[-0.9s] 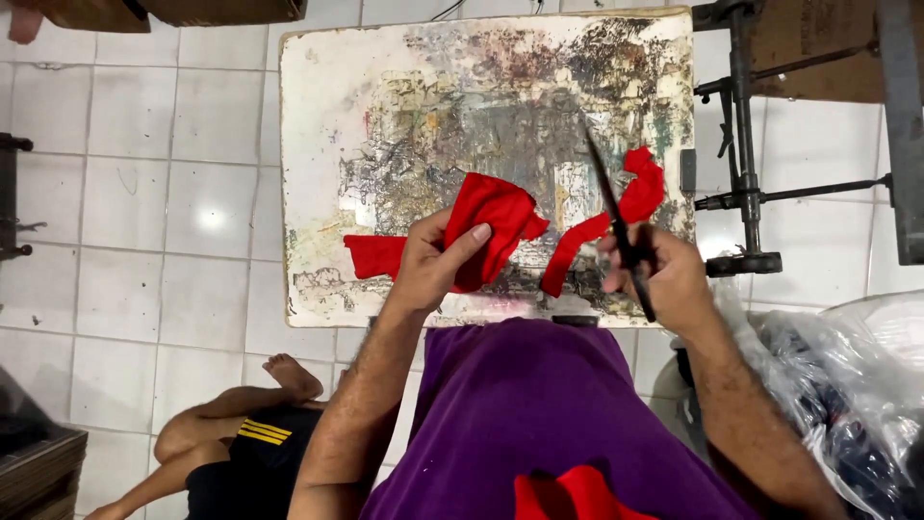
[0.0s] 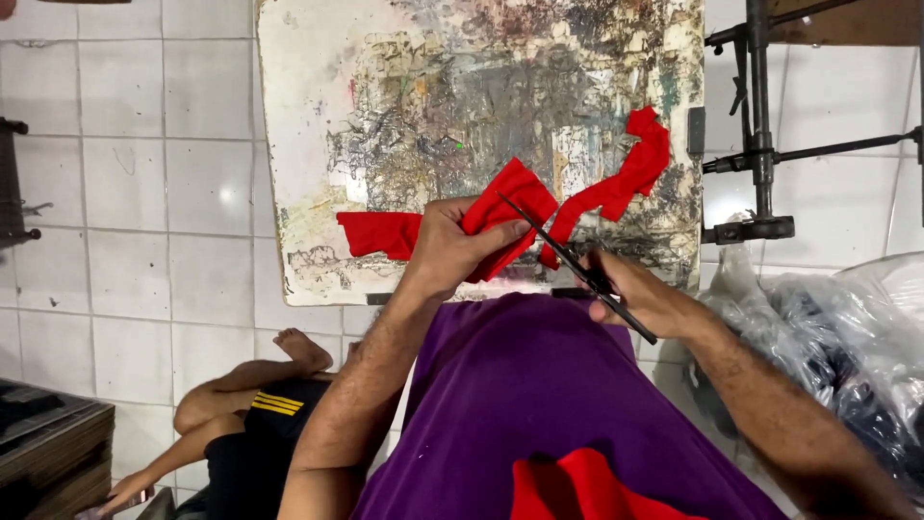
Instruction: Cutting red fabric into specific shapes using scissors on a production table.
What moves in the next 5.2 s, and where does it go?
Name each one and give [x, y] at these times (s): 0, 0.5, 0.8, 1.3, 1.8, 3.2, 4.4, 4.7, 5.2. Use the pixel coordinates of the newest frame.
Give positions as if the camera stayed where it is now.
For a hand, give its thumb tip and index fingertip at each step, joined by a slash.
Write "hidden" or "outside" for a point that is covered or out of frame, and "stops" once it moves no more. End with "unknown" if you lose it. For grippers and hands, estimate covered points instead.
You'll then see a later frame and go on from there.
black scissors: [577, 269] [566, 269] [565, 266] [555, 274] [539, 267] [511, 245] [566, 166] [615, 185] [564, 255]
folded red fabric: [508, 214] [508, 228] [499, 223] [491, 232] [481, 234] [462, 250] [499, 224] [477, 209] [488, 204]
left hand: [530, 226]/[508, 233] [537, 241]/[518, 239] [521, 223]/[506, 230] [506, 229]/[495, 229] [492, 221]/[486, 228] [457, 235]/[451, 244] [512, 243]/[496, 197] [477, 218]/[469, 231] [503, 210]/[489, 212]
right hand: [590, 312]/[581, 286] [582, 307]/[576, 295] [577, 296]/[582, 300] [559, 307]/[581, 308] [545, 307]/[570, 306] [543, 277]/[512, 282] [504, 225]/[512, 213] [593, 250]/[602, 231] [574, 282]/[567, 286]

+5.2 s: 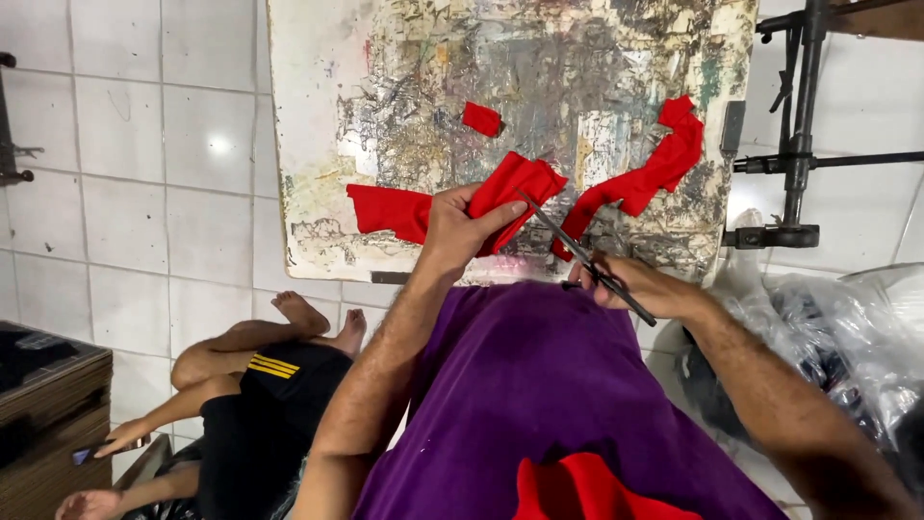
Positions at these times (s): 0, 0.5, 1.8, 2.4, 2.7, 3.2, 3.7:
black scissors: [582, 256] [566, 253] [543, 243] [532, 243] [526, 245] stops
folded red fabric: [508, 198] [502, 211] [481, 214] [477, 220] [473, 226] [478, 235] [482, 233]
left hand: [525, 206]/[509, 206] [526, 216]/[508, 220] [489, 196]/[486, 201] [490, 206]/[484, 215] [487, 216]/[477, 224] [488, 215]/[473, 223] [489, 223]/[496, 214]
right hand: [592, 288]/[580, 285] [568, 278]/[590, 295] [548, 276]/[574, 294] [542, 280]/[558, 302] [533, 280]/[555, 301] [536, 260]/[536, 305] [547, 273]/[525, 298]

